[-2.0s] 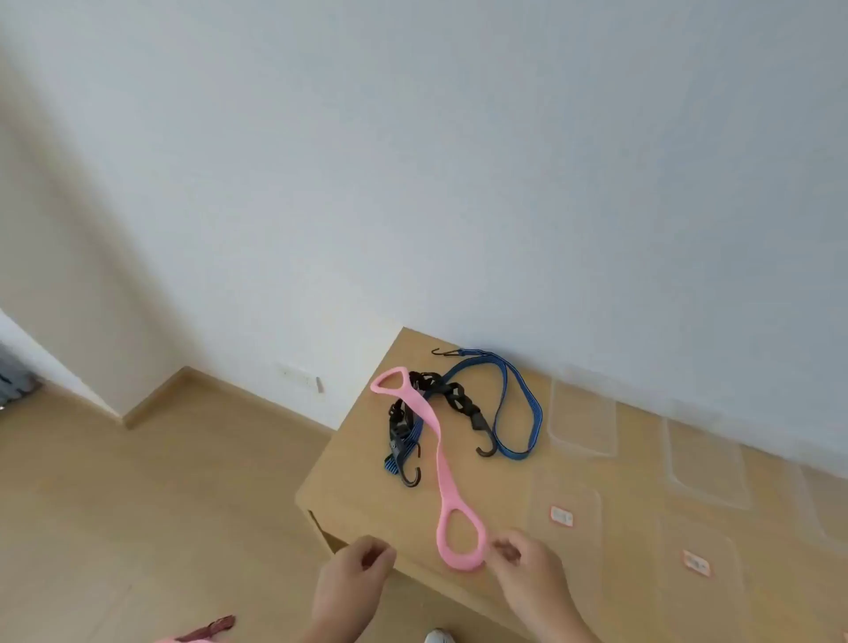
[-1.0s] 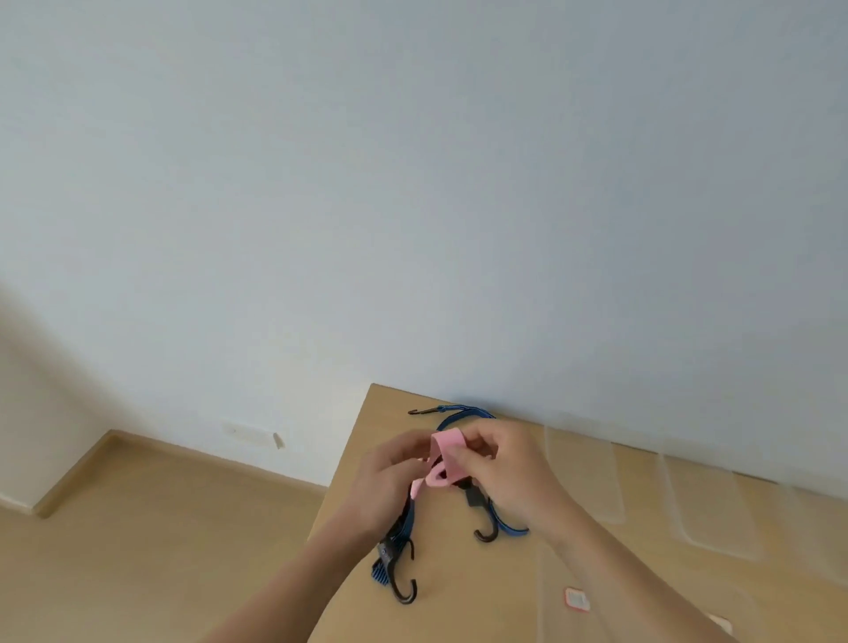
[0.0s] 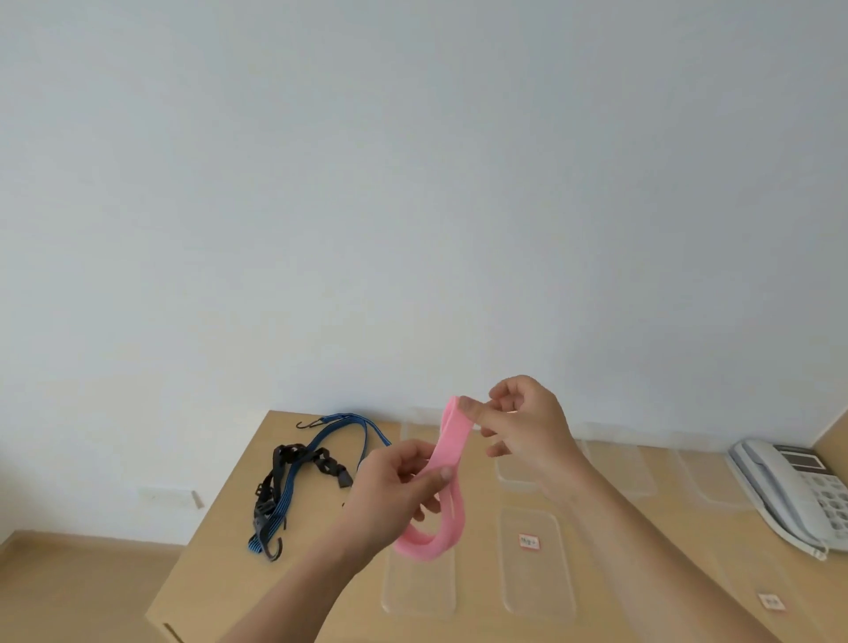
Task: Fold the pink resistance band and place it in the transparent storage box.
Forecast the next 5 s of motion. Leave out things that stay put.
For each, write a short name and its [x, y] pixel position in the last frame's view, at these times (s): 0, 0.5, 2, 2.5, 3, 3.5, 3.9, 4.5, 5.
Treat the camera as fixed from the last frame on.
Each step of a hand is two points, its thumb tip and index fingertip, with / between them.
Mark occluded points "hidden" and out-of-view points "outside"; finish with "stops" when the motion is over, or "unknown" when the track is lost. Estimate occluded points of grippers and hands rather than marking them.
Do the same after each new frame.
pink resistance band: [447, 471] [416, 531] stops
black bungee cord with hooks: [292, 457] [292, 457] [292, 457] [292, 457] [281, 434] [282, 373] [322, 335] [405, 339] [458, 391]
left hand: [447, 469]/[451, 467] [420, 519]/[430, 519] [310, 505]/[310, 497] [266, 506]/[245, 494] [288, 467]/[269, 436] [306, 397]/[301, 410] [326, 351]/[324, 341] [403, 354]/[416, 325] [440, 365]/[453, 350]
right hand: [460, 399]/[485, 395] [433, 482]/[434, 473] [391, 507]/[392, 492] [348, 489]/[353, 477] [332, 435]/[326, 430] [358, 302]/[348, 295] [454, 346]/[448, 339] [427, 359]/[421, 356] [432, 421]/[444, 401]

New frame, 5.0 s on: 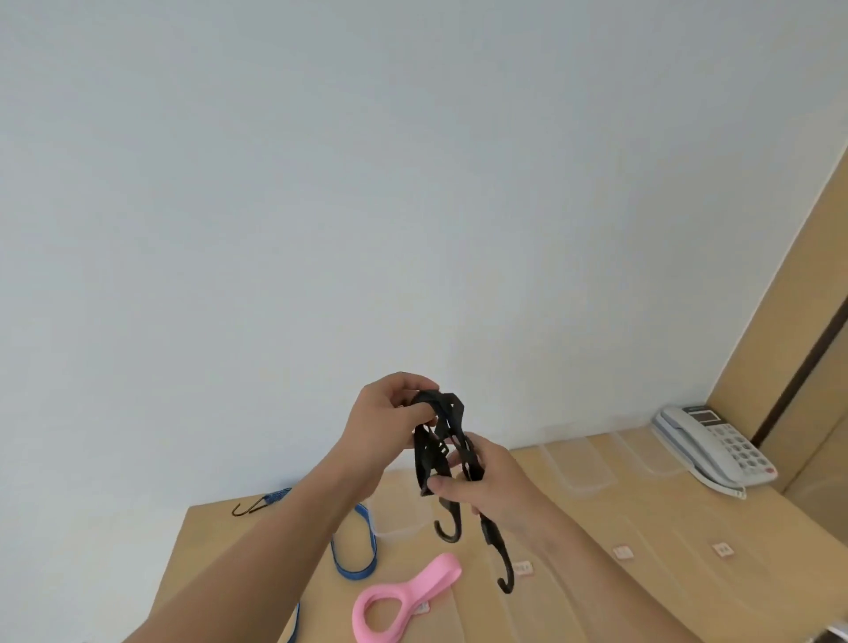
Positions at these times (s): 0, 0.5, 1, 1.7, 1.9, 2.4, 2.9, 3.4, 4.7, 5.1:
black bungee cord with hooks: [447, 437] [546, 541] [631, 557] [617, 567] [608, 553] stops
blue striped strap with hooks: [347, 544] [347, 544] [347, 544] [347, 544] [347, 544] [347, 544] [322, 520] [280, 505] [180, 425] [263, 399]
left hand: [425, 414]/[436, 395] [501, 486]/[516, 464] [597, 524]/[607, 516] [570, 519]/[583, 510] [569, 519]/[575, 511] [400, 590]/[407, 574] outside [189, 631]/[188, 636] [155, 403]/[168, 397] [218, 403]/[222, 382]
right hand: [428, 480]/[434, 453] [540, 564]/[542, 568] [652, 556]/[652, 558] [648, 576]/[643, 551] [629, 578]/[630, 549] [470, 607]/[464, 584] [342, 589]/[338, 560] [307, 554]/[298, 560] [149, 371]/[174, 357] [243, 423]/[230, 416]

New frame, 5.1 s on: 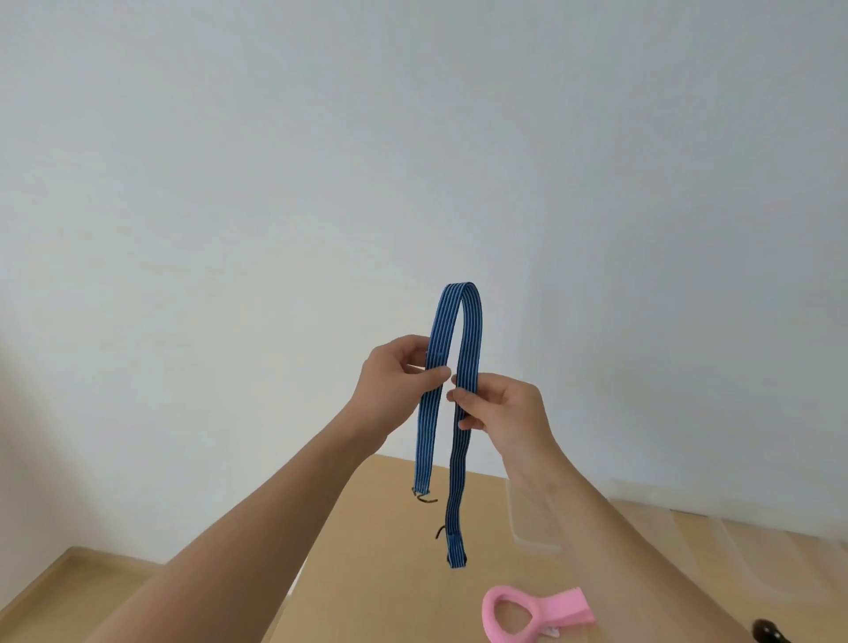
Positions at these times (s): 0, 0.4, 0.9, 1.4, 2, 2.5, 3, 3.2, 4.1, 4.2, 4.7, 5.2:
blue striped strap with hooks: [457, 378] [478, 389] [474, 401] [495, 368] [519, 435] [586, 456] [748, 466] [830, 550] outside outside outside outside
left hand: [442, 370]/[449, 353] [469, 391]/[494, 378] [489, 409]/[496, 399] [500, 359]/[500, 358] [519, 362]/[528, 350] [585, 423]/[573, 386] [754, 479]/[723, 498] outside outside outside outside outside
right hand: [457, 393]/[449, 384] [490, 350]/[484, 368] [493, 333]/[484, 349] [535, 335]/[502, 342] [518, 440]/[510, 439] [612, 413]/[585, 396] [831, 478]/[799, 470] outside outside outside outside outside

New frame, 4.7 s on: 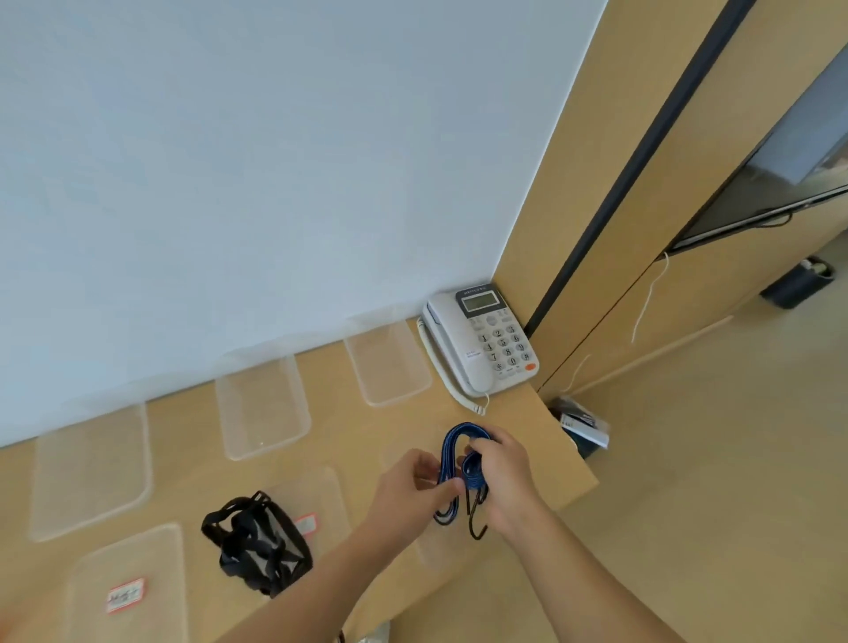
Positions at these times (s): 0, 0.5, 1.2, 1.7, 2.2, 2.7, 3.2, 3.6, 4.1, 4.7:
blue striped strap with hooks: [460, 467] [441, 430] [446, 431] [456, 432] stops
left hand: [461, 483]/[444, 472] [439, 473]/[460, 448] [446, 458]/[436, 439] [377, 537]/[368, 515] outside unknown
right hand: [474, 445]/[467, 426] [429, 424]/[448, 422] [458, 434]/[462, 400] [401, 550]/[394, 516] outside unknown

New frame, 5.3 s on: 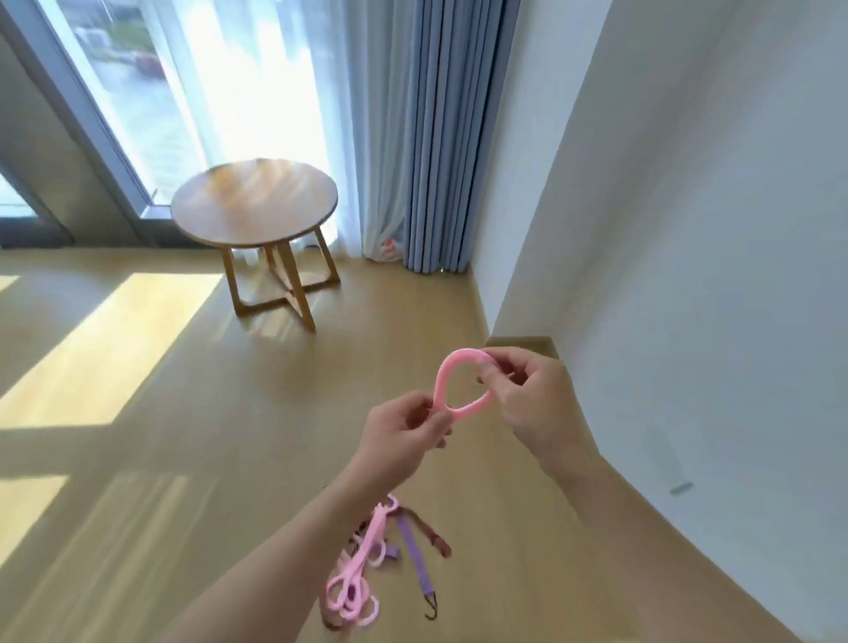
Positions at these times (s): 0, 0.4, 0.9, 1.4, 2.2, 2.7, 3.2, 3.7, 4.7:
pink resistance band: [457, 391] [562, 355] [745, 432] outside hidden outside outside outside hidden
left hand: [445, 417]/[448, 419] [578, 285]/[608, 302] [689, 486]/[687, 506] outside unknown
right hand: [478, 358]/[472, 353] [690, 255]/[690, 239] outside outside unknown

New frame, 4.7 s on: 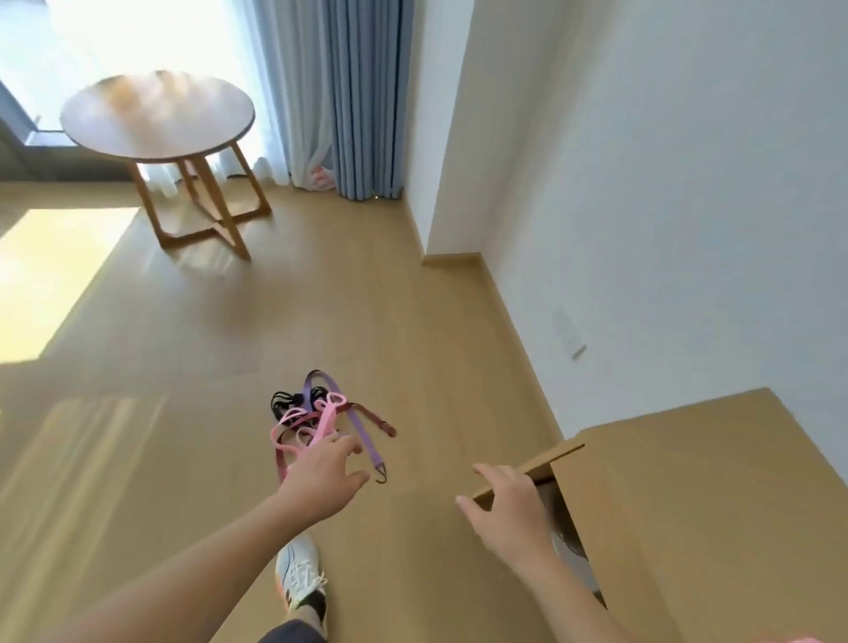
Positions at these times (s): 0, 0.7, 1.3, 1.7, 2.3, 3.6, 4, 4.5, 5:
pink resistance band: [326, 419] [326, 419] [321, 431] [321, 431] [305, 379] [482, 214] [691, 319] outside outside
left hand: [368, 470]/[361, 450] [242, 462]/[233, 457] [288, 503]/[282, 498] [281, 501]/[274, 497] [293, 389]/[292, 360] [487, 103]/[502, 112] [802, 211]/outside outside outside
right hand: [459, 490]/[472, 459] [325, 443]/[335, 434] [299, 476]/[298, 478] [302, 468]/[304, 468] [301, 358]/[296, 359] [404, 193]/[423, 176] [742, 330]/[784, 256] outside unknown

